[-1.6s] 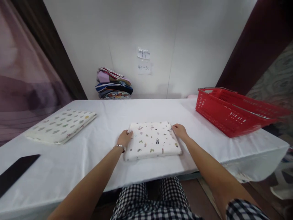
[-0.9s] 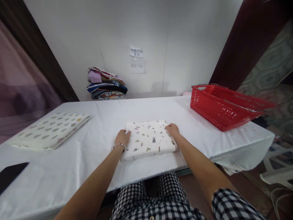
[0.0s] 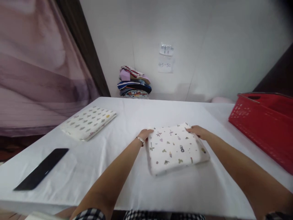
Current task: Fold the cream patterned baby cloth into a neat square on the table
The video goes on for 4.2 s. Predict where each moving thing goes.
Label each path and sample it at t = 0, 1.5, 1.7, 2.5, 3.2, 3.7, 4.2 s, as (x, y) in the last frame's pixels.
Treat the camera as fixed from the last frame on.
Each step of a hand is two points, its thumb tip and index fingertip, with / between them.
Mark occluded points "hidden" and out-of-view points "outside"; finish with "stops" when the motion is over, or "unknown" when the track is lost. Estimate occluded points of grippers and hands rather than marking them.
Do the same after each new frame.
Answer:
cream patterned baby cloth: (176, 148) (168, 136) stops
right hand: (185, 130)/(187, 130) (175, 165)/(173, 154) (172, 163)/(171, 153) (173, 159)/(171, 154) stops

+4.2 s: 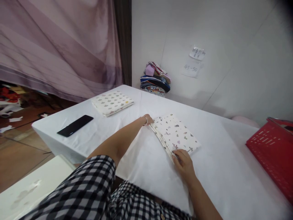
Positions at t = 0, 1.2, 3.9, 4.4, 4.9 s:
right hand: (174, 157)/(173, 153) (174, 157)/(173, 153) (176, 159)/(170, 153) (173, 160)/(170, 154) (191, 165)/(184, 159)

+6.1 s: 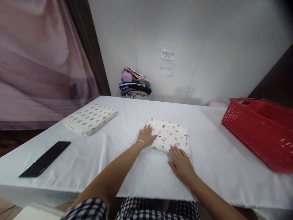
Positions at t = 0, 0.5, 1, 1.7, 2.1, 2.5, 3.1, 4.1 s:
left hand: (157, 134)/(153, 127) (157, 134)/(153, 127) (162, 144)/(163, 140) (162, 144)/(163, 144) (161, 144)/(162, 144) (161, 148)/(164, 144) (161, 146)/(164, 144) (145, 132)/(145, 132)
right hand: (170, 161)/(169, 150) (173, 155)/(172, 145) (183, 151)/(179, 149) (181, 149)/(179, 151) (181, 152)/(179, 150) (181, 155)/(178, 150) (184, 152)/(180, 150) (176, 151)/(173, 143)

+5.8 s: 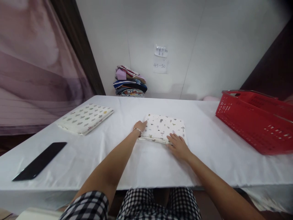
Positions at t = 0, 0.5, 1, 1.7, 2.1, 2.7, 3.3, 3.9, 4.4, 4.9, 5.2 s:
cream patterned baby cloth: (163, 129) (163, 129) (164, 129) (164, 128) (163, 128) (164, 128) (164, 128) (164, 128) (164, 119) (164, 124) (163, 124)
left hand: (146, 122)/(143, 126) (145, 123)/(143, 125) (148, 139)/(151, 133) (148, 137)/(153, 132) (155, 139)/(157, 133) (154, 137)/(157, 132) (146, 135)/(153, 132) (144, 132)/(150, 129) (153, 94)/(152, 90) (156, 95)/(156, 93) (149, 108)/(151, 107)
right hand: (168, 144)/(167, 136) (170, 135)/(169, 132) (173, 144)/(169, 137) (176, 142)/(170, 136) (175, 144)/(170, 137) (177, 142)/(170, 136) (184, 145)/(174, 135) (186, 141)/(177, 134) (187, 98)/(183, 97) (181, 98)/(179, 97) (184, 113)/(179, 112)

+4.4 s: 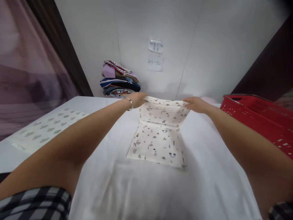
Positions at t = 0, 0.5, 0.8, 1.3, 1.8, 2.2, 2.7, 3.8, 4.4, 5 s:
cream patterned baby cloth: (160, 131) (159, 134) (159, 138) (159, 142) (159, 143) (159, 144) (158, 143) (158, 142) stops
left hand: (146, 99)/(145, 95) (151, 99)/(151, 97) (141, 117)/(144, 116) (136, 152)/(142, 149) (133, 153)/(140, 150) (132, 157)/(139, 151) (157, 159)/(156, 145) (149, 138)/(146, 130) (153, 130)/(148, 122) (150, 128)/(147, 122)
right hand: (187, 106)/(182, 103) (179, 103)/(176, 101) (183, 124)/(178, 122) (185, 158)/(178, 154) (183, 164)/(176, 159) (184, 167)/(175, 159) (178, 164)/(174, 156) (166, 136)/(169, 129) (160, 134)/(164, 125) (159, 146)/(159, 138)

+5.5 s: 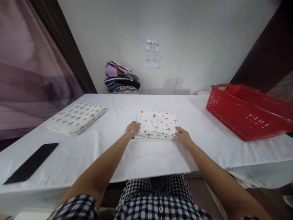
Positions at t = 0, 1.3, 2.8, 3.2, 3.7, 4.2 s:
left hand: (140, 124)/(137, 123) (148, 137)/(150, 136) (138, 138)/(139, 136) stops
right hand: (176, 132)/(175, 127) (166, 135)/(163, 134) (144, 136)/(143, 139) (143, 140)/(141, 139) (141, 142)/(141, 137) (143, 141)/(139, 135)

